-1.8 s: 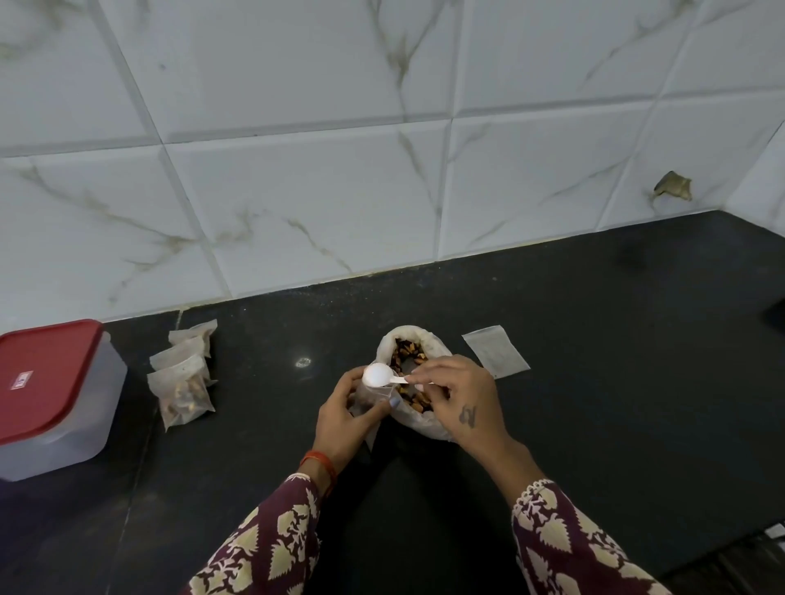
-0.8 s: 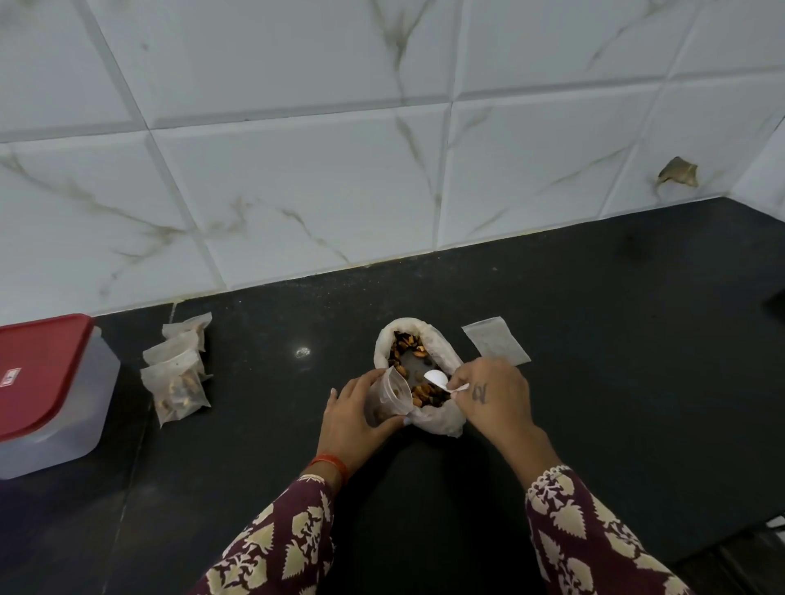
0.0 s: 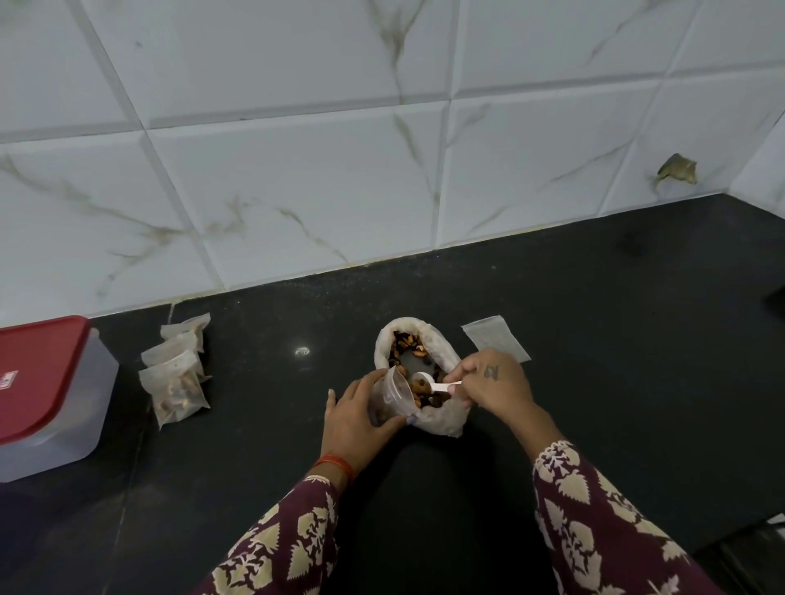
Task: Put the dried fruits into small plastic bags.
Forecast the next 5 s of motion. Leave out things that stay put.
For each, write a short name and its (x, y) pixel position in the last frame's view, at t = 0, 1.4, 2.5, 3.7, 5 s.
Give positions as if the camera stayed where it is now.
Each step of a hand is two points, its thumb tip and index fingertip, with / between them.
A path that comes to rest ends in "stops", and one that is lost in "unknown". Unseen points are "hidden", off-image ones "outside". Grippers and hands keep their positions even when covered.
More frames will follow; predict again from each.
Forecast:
white plastic measuring spoon: (435, 386) (426, 373) (393, 387) (446, 400) (446, 400)
small translucent zip bag: (391, 397) (390, 395) (373, 396) (367, 401) (352, 380)
left hand: (412, 410)/(386, 362) (413, 408)/(388, 363) (400, 402)/(377, 366) (385, 424)/(370, 382) (331, 350)/(335, 346)
right hand: (451, 388)/(441, 382) (439, 386)/(431, 376) (431, 384)/(416, 379) (373, 403)/(377, 402) (355, 354)/(352, 349)

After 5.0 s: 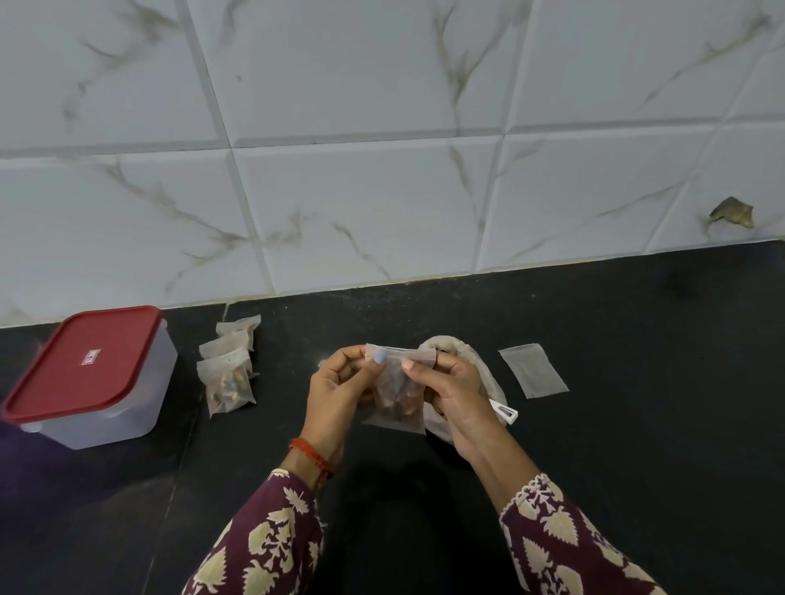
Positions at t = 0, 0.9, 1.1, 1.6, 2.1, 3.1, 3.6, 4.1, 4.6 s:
small translucent zip bag: (397, 389) (405, 391) (407, 393) (404, 391) (407, 389) (407, 392) (405, 398) (404, 405) (394, 400)
left hand: (381, 358)/(385, 355) (383, 356)/(392, 363) (385, 358)/(394, 365) (387, 360)/(394, 361) (389, 359)/(393, 357) (405, 361)/(409, 359) (393, 369)/(403, 372) (380, 368)/(400, 383) (366, 371)/(388, 376)
right hand: (402, 365)/(399, 360) (407, 355)/(404, 361) (407, 356)/(405, 360) (406, 357)/(401, 358) (408, 356)/(405, 358) (406, 358)/(401, 358) (413, 369)/(411, 368) (422, 374)/(415, 373) (419, 370)/(407, 366)

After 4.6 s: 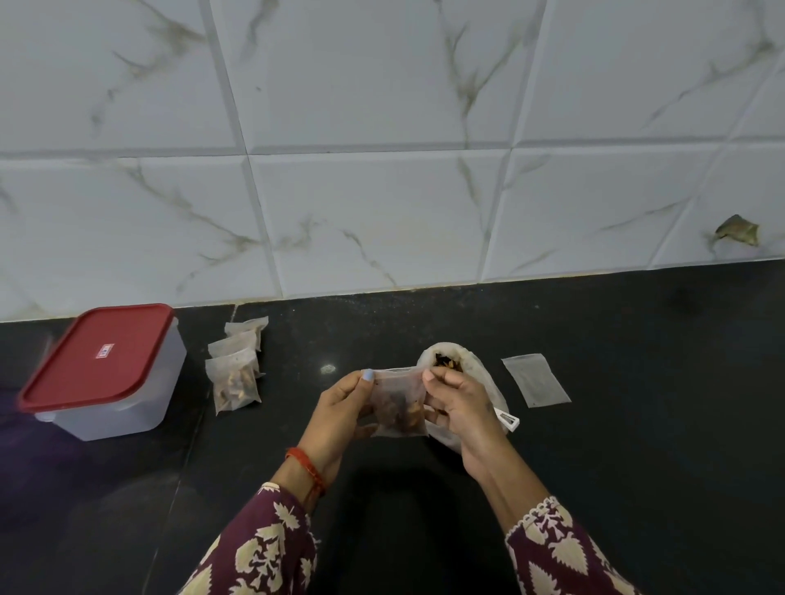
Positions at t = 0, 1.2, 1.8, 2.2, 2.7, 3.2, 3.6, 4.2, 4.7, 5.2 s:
small translucent zip bag: (397, 402) (240, 396) stops
small translucent zip bag: (536, 380) (536, 380) (536, 380) (536, 380) (536, 380) (535, 365) (509, 353) (399, 394) stops
left hand: (371, 373)/(393, 379) (203, 364)/(218, 367) (271, 418)/(254, 386) (406, 381)/(390, 344) (549, 359)/(510, 329) (544, 353)/(505, 337) (505, 334)/(478, 317) (440, 403)/(386, 353) (433, 428)/(408, 349) (430, 424)/(422, 353)
right hand: (423, 374)/(411, 370) (248, 351)/(237, 374) (289, 416)/(303, 395) (416, 378)/(423, 342) (538, 357)/(567, 321) (534, 370)/(553, 342) (512, 362)/(539, 319) (430, 405)/(418, 367) (417, 394)/(408, 382) (408, 382)/(396, 386)

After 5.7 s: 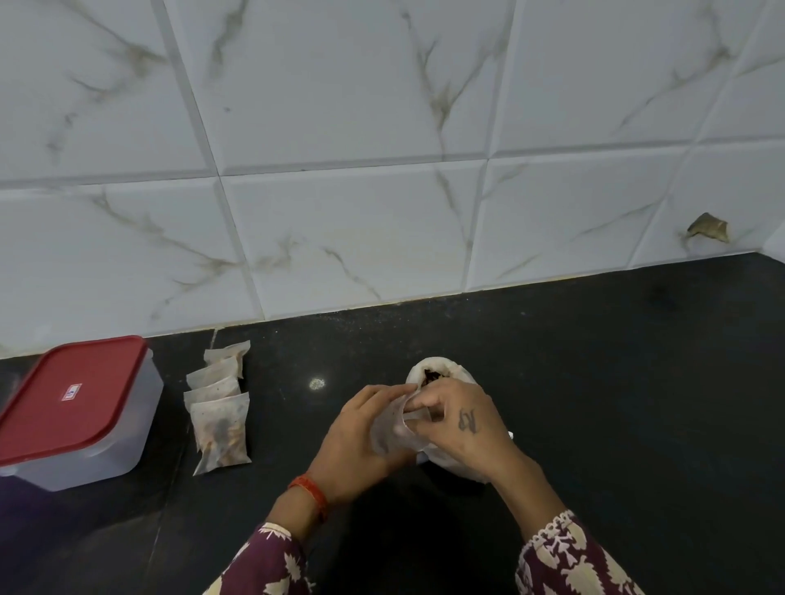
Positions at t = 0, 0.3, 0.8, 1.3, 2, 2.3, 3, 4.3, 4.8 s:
white plastic measuring spoon: (487, 424) (487, 424) (460, 401) (454, 401) (476, 417) (467, 425) (451, 421) (473, 391) (443, 393)
small translucent zip bag: (396, 428) (386, 435) (389, 436) (388, 441) (400, 439) (405, 438) (416, 431) (416, 413) (417, 411)
left hand: (430, 454)/(421, 386) (412, 463)/(395, 389) (411, 459)/(389, 393) (408, 465)/(388, 401) (421, 459)/(400, 401) (423, 457)/(405, 402) (435, 445)/(416, 393) (445, 429)/(421, 379) (449, 419)/(427, 373)
right hand: (400, 415)/(395, 421) (485, 400)/(480, 385) (474, 403)/(463, 391) (471, 410)/(463, 409) (483, 411)/(471, 407) (468, 417)/(462, 414) (460, 427)/(456, 419) (488, 402)/(481, 395) (465, 400)/(452, 394)

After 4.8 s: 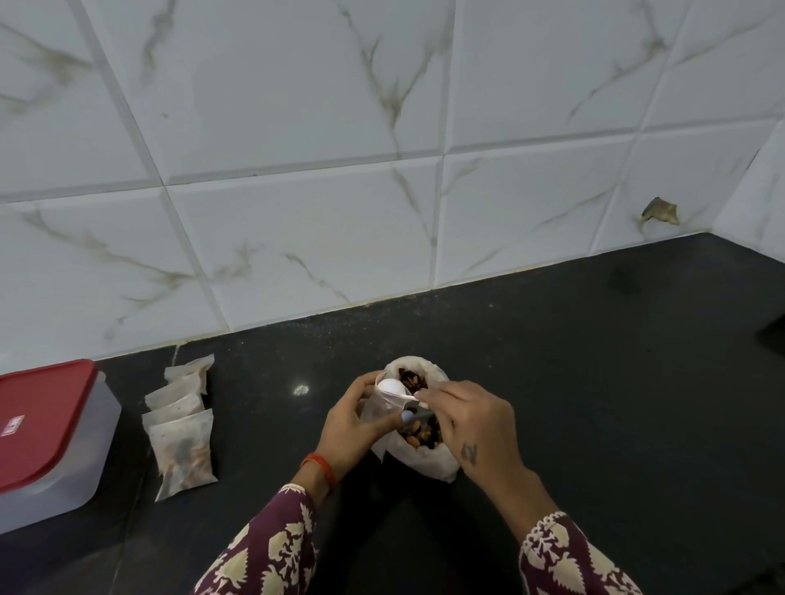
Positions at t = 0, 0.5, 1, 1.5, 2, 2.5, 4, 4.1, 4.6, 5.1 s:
white plastic measuring spoon: (406, 394) (403, 389) (433, 372) (411, 414) (437, 418) (448, 422) (438, 424) (433, 423) (438, 424) (434, 430)
small translucent zip bag: (383, 413) (384, 407) (365, 407) (361, 424) (374, 437) (379, 442) stops
left hand: (414, 419)/(392, 374) (408, 422)/(387, 372) (395, 425)/(370, 379) (388, 442)/(364, 388) (399, 458)/(377, 402) (401, 460)/(375, 412) stops
right hand: (428, 398)/(416, 394) (432, 393)/(420, 388) (447, 380)/(443, 369) (425, 414)/(411, 411) (444, 414)/(433, 406) (451, 416)/(442, 409) (444, 420)/(440, 424) (439, 420)/(434, 427) (440, 424)/(437, 424) (446, 432)/(439, 428)

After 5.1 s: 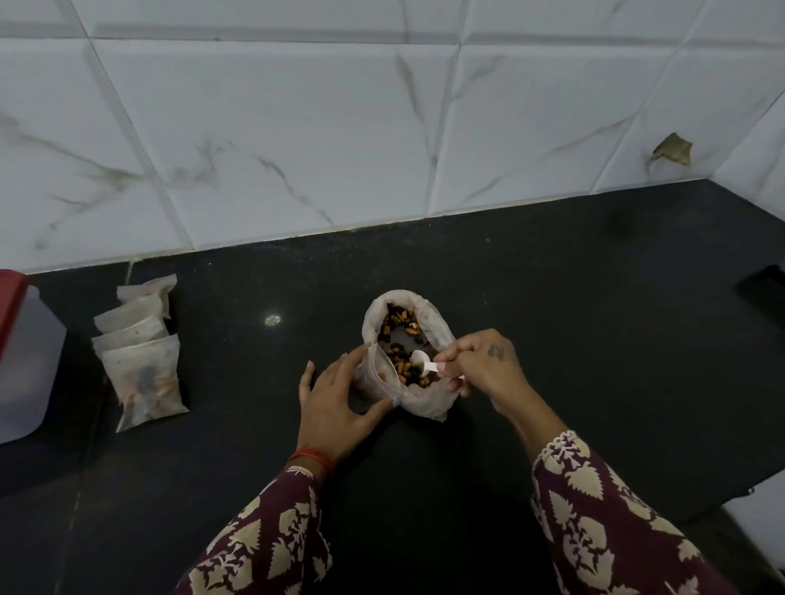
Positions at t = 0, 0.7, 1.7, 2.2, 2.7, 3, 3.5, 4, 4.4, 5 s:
white plastic measuring spoon: (430, 366) (408, 363) (439, 359) (424, 369) (420, 362) (429, 349) (383, 364) (406, 339) (396, 338) (417, 356)
small translucent zip bag: (377, 377) (378, 377) (365, 368) (372, 374) (370, 370) (368, 367) (362, 369) (364, 364) (369, 368) (371, 371)
left hand: (397, 398)/(369, 341) (397, 397)/(373, 345) (388, 386)/(362, 338) (394, 393)/(371, 339) (393, 391)/(367, 338) (390, 387)/(367, 337) (386, 380)/(365, 336) (384, 378)/(364, 338) (393, 387)/(363, 337) (395, 393)/(367, 338)
right hand: (443, 368)/(436, 364) (421, 368)/(412, 361) (451, 357)/(441, 349) (438, 369)/(429, 365) (430, 373)/(423, 364) (443, 360)/(436, 349) (393, 380)/(388, 376) (418, 356)/(414, 336) (408, 344)/(396, 337) (429, 356)/(413, 346)

